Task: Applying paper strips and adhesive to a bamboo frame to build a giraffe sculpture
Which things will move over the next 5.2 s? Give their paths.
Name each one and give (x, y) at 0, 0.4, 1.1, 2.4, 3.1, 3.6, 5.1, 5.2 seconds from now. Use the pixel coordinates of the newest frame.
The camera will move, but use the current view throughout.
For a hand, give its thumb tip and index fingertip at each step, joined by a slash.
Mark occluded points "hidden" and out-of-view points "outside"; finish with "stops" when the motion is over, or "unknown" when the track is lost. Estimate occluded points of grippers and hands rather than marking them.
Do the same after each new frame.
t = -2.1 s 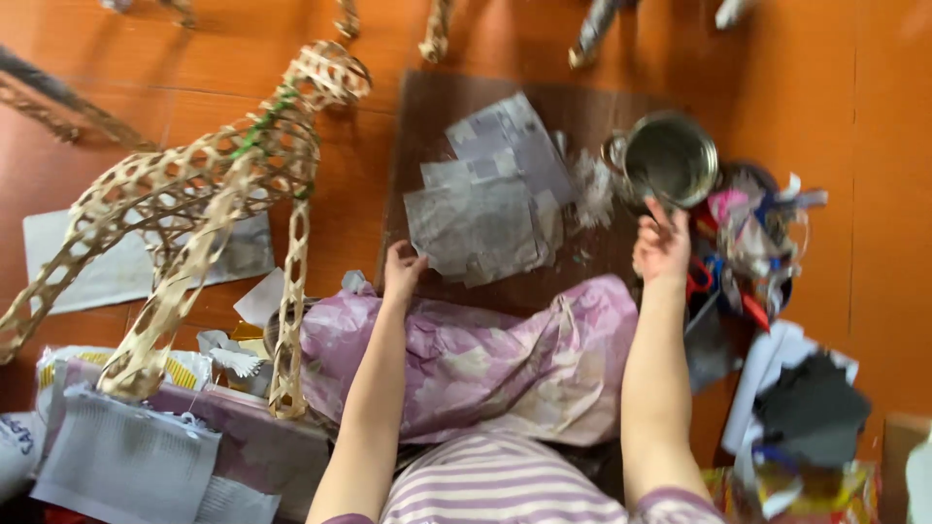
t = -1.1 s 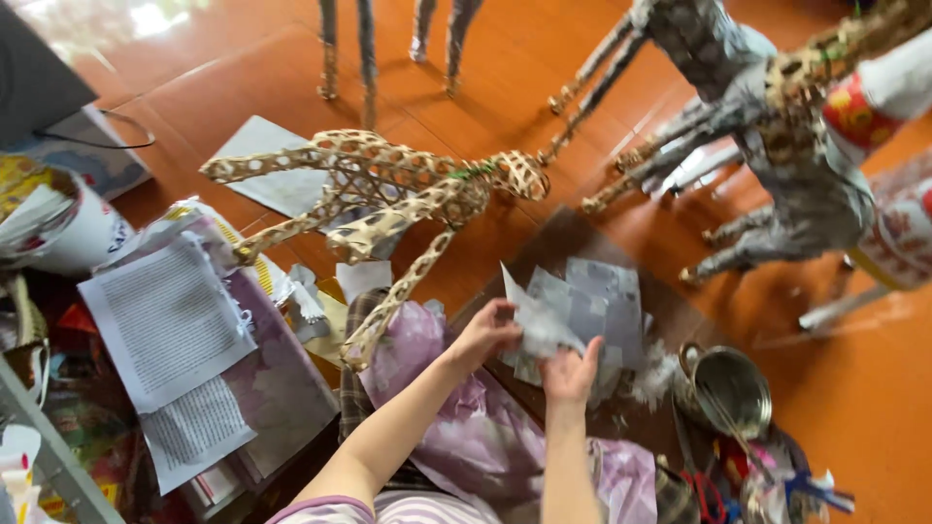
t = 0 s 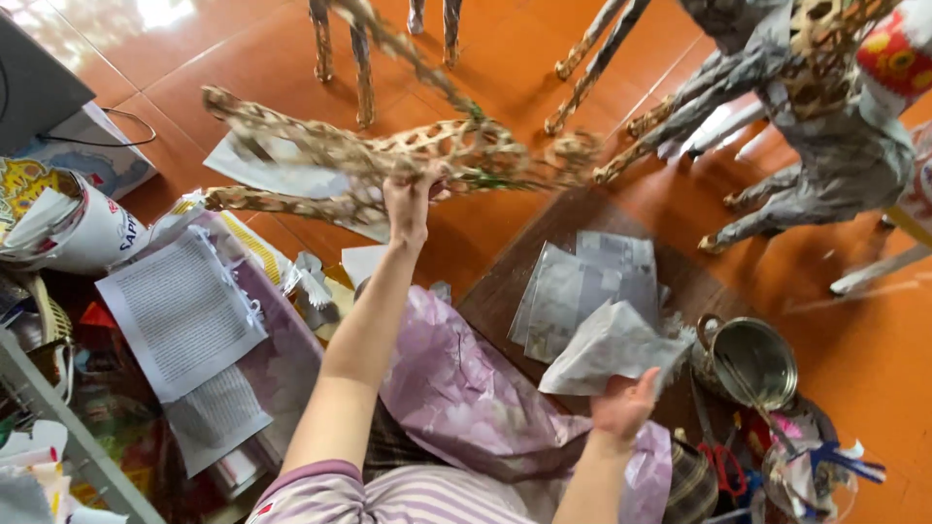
woven bamboo giraffe frame: (408, 160) (517, 247) (530, 281) (515, 273) (502, 264) (504, 274) (509, 269) (507, 265)
grey paper sheet: (612, 349) (653, 359) (605, 318) (585, 312) (570, 298) (566, 308) (596, 283) (594, 281)
left hand: (436, 168)/(427, 170) (536, 282)/(530, 281) (521, 298)/(531, 293) (539, 277)/(533, 268) (536, 261)/(528, 239) (564, 272)/(576, 271) (575, 250)/(571, 261) (572, 245)/(565, 258)
right hand: (658, 369)/(641, 337) (640, 382)/(635, 368) (556, 347)/(565, 296) (660, 300)/(653, 316) (554, 326)/(584, 282) (550, 333)/(574, 291) (564, 297)/(585, 267) (575, 291)/(592, 266)

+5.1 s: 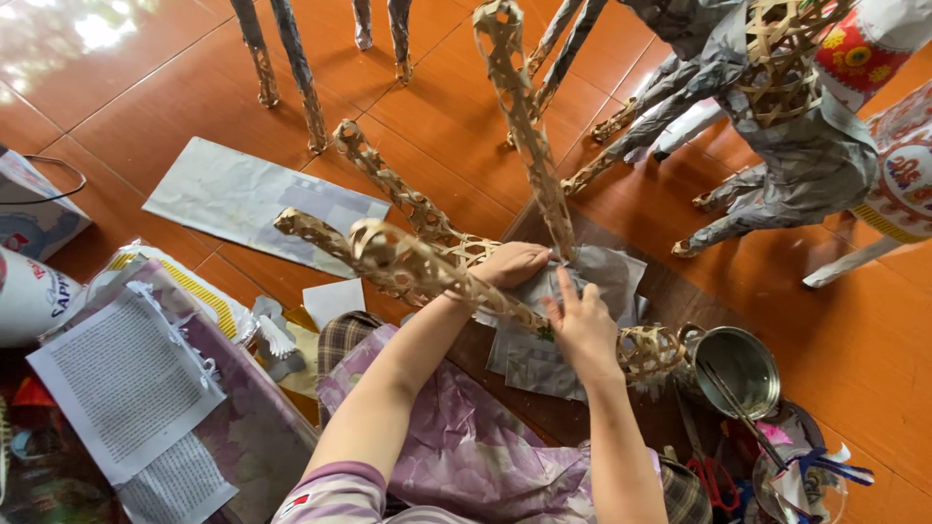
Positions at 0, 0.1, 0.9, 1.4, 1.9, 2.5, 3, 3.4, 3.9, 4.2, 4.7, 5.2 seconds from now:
woven bamboo giraffe frame: (488, 277) (486, 273) (470, 256) (467, 253) (459, 286) (468, 289) (471, 288) (466, 276) (484, 266) (481, 269) (484, 267) (487, 273)
grey paper sheet: (575, 284) (573, 282) (541, 253) (539, 256) (538, 335) (544, 345) (538, 344) (545, 340) (529, 278) (518, 275) (521, 269) (548, 274)
left hand: (551, 252)/(549, 263) (548, 247)/(543, 260) (555, 345)/(553, 305) (546, 329)/(540, 291) (573, 323)/(581, 280) (581, 333)/(574, 314) (584, 332)/(592, 300) (579, 311)/(581, 309) (591, 229)/(592, 212) (567, 233)/(582, 220) (581, 234)/(583, 218) (566, 238)/(563, 221)
right hand: (545, 301)/(563, 268) (554, 294)/(569, 267) (587, 246)/(594, 225) (588, 244)/(597, 225) (563, 339)/(577, 310) (611, 316)/(603, 328) (577, 339)/(588, 305) (665, 308)/(630, 289) (593, 363)/(623, 333) (557, 352)/(582, 337) (579, 331)/(582, 328) (583, 352)/(586, 325)

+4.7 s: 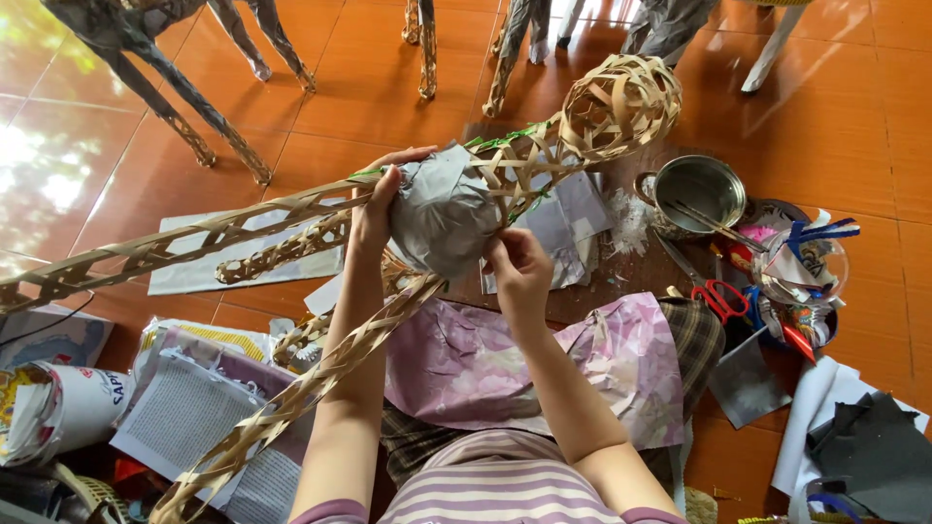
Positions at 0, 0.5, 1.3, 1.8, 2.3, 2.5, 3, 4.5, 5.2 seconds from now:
woven bamboo giraffe frame: (419, 226) (425, 234) (428, 204) (434, 164) (440, 122) (418, 178) (383, 146) stops
grey paper sheet: (441, 211) (474, 206) (495, 171) (436, 144) (387, 121) (349, 161) stops
grey paper sheet: (553, 240) (553, 240) (553, 240) (553, 240) (553, 240) (553, 240) (553, 240) (552, 224) (534, 228)
glue brush: (714, 223) (714, 223) (714, 223) (714, 223) (714, 223) (714, 223) (714, 223) (688, 217) (519, 251)
left hand: (414, 154)/(422, 137) (436, 163)/(437, 149) (446, 125)/(464, 108) unknown
right hand: (492, 241)/(492, 237) (509, 257)/(499, 232) (551, 211)/(515, 194) (471, 328)/(486, 255) (490, 301)/(482, 283) (449, 240)/(443, 240) (469, 289)/(476, 282) (696, 275)/(690, 264) (548, 313)/(543, 291)

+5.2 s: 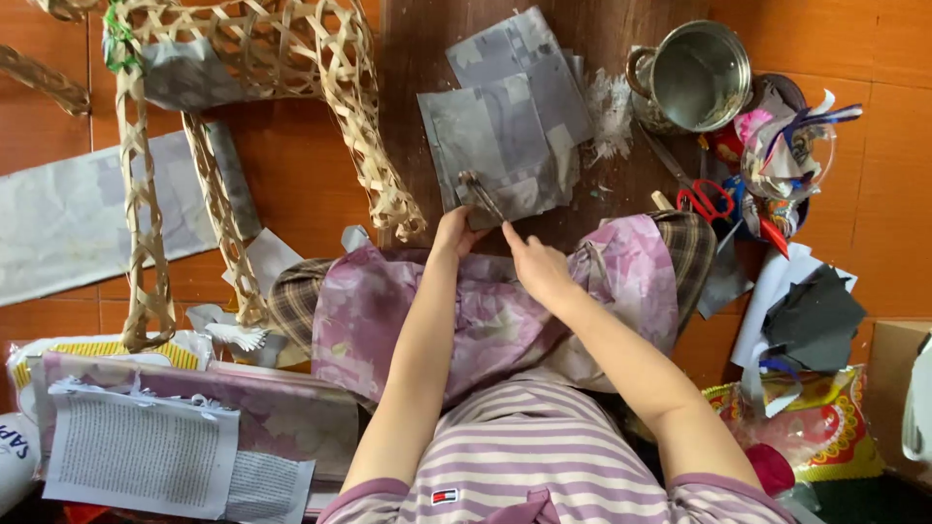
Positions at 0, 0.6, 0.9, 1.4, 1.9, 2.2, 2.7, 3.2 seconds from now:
glue brush: (488, 201) (566, 163) (542, 243) (551, 199) (472, 145) (598, 138) (572, 122) (644, 113)
right hand: (518, 252)/(506, 224) (571, 204)/(561, 182) (563, 274)/(553, 266) (576, 247)/(565, 221) (491, 185)/(479, 159) (585, 157)/(580, 143) (574, 144)/(574, 133) (669, 111)/(639, 96)

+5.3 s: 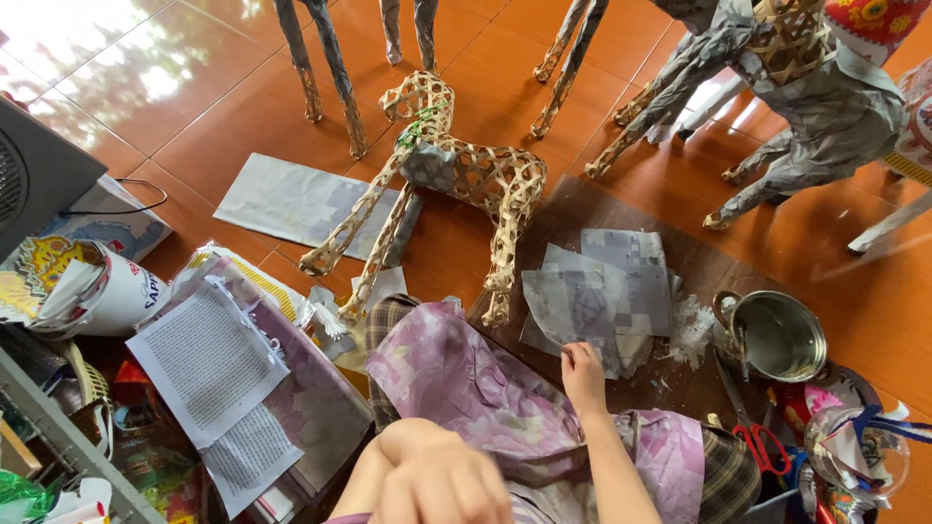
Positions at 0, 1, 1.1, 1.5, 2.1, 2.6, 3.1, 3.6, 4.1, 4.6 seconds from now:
woven bamboo giraffe frame: (469, 172) (462, 186) (456, 186) (461, 193) (457, 208) (457, 208) (457, 208) (457, 208) (460, 213) (465, 206)
grey paper sheet: (568, 309) (586, 350) (576, 370) (536, 370) (497, 294) (500, 290) (495, 278) (498, 282) (510, 261) (508, 275)
left hand: (385, 515)/(406, 518) (474, 276)/(499, 284) (476, 268)/(507, 282) (509, 289)/(507, 286) (428, 280)/(449, 283) (454, 293)/(455, 297) (462, 286)/(461, 292) (455, 280)/(444, 269) (524, 259)/(505, 242) (523, 260)/(511, 262)
right hand: (564, 355)/(564, 348) (613, 386)/(603, 368) (600, 403)/(582, 388) (559, 325)/(547, 317) (522, 211)/(526, 199) (524, 211)/(533, 205) (492, 237)/(523, 217) (494, 246)/(542, 229) (526, 238)/(523, 251) (537, 295)/(516, 304)

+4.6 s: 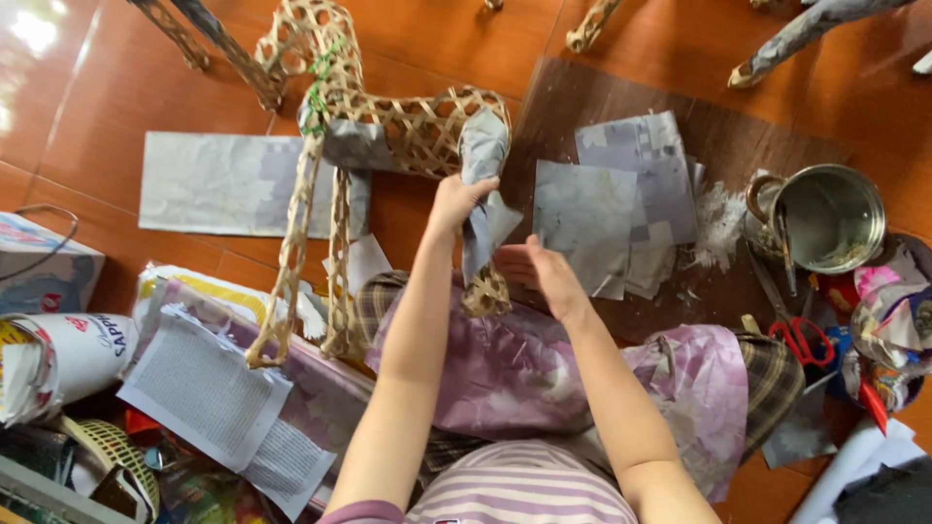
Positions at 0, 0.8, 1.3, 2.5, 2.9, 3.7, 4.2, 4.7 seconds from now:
woven bamboo giraffe frame: (408, 131) (406, 142) (387, 132) (333, 94) stops
grey paper sheet: (486, 196) (482, 190) (467, 170) (403, 120) (396, 133) stops
grey paper sheet: (585, 221) (585, 221) (585, 221) (548, 218) (542, 218) (539, 214) (541, 215) (526, 218)
glue brush: (786, 250) (786, 250) (786, 250) (786, 250) (786, 250) (786, 250) (786, 250) (755, 224)
left hand: (499, 183)/(487, 186) (478, 176)/(489, 194) (462, 177)/(437, 169) (395, 140)/(372, 122) (526, 229)/(523, 210) (521, 248)/(520, 243) (504, 253)/(502, 248) (497, 241)/(500, 237)
right hand: (526, 236)/(504, 247) (481, 217)/(475, 201) (477, 198)/(473, 188) (524, 254)/(546, 220) (523, 254)/(541, 224) (526, 248)/(533, 216) (635, 216)/(653, 193) (754, 240)/(753, 235)

